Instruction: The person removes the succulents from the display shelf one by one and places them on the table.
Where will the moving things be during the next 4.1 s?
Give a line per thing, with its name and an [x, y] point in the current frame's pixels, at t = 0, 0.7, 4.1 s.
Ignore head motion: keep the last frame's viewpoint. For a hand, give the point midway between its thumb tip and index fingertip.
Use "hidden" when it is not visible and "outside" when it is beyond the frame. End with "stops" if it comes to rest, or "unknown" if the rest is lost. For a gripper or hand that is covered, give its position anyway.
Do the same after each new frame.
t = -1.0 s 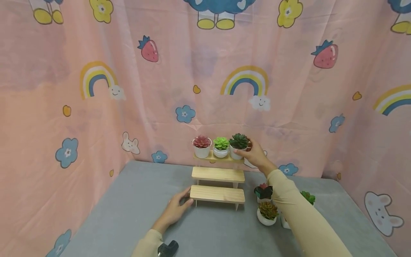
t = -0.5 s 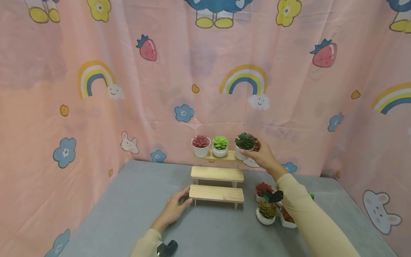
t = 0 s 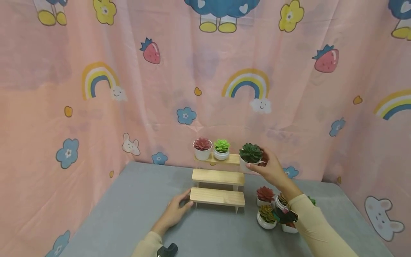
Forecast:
dark green succulent in white pot: [250, 157] [257, 171] [276, 238]
right hand: [255, 154] [264, 168] [286, 230]

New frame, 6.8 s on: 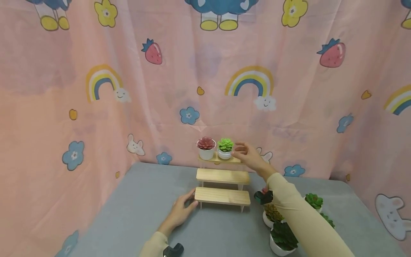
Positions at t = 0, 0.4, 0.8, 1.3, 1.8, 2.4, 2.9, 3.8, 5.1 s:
lime green succulent in ribbed white pot: [225, 148] [225, 149] [226, 148] [226, 148] [225, 148] [226, 149] [229, 149] [246, 154] [277, 189]
right hand: [239, 147] [234, 147] [233, 146] [232, 148] [232, 149] [231, 150] [235, 150] [251, 156] [281, 188]

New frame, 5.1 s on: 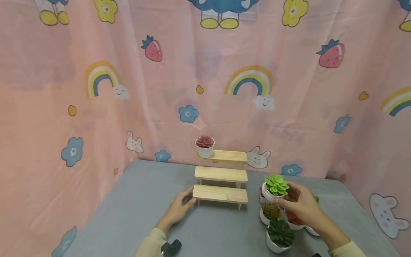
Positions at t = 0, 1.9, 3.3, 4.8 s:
lime green succulent in ribbed white pot: [275, 188] [311, 236] hidden [308, 239]
right hand: [278, 187] [313, 233] unknown

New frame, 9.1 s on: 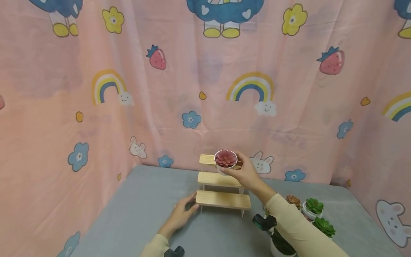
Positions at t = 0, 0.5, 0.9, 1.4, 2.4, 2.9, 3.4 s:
red succulent in wide white pot: [225, 161] [231, 168] [237, 173] [247, 178] [270, 192] [289, 202] [311, 212]
right hand: [229, 160] [234, 167] [239, 171] [250, 175] [273, 187] [292, 196] [316, 206]

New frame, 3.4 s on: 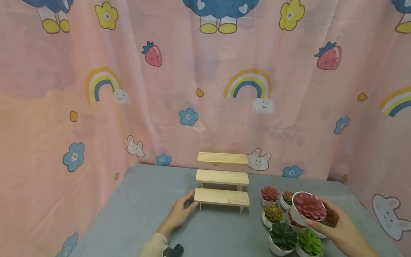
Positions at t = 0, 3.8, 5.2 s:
red succulent in wide white pot: [308, 208] [340, 245] [340, 245]

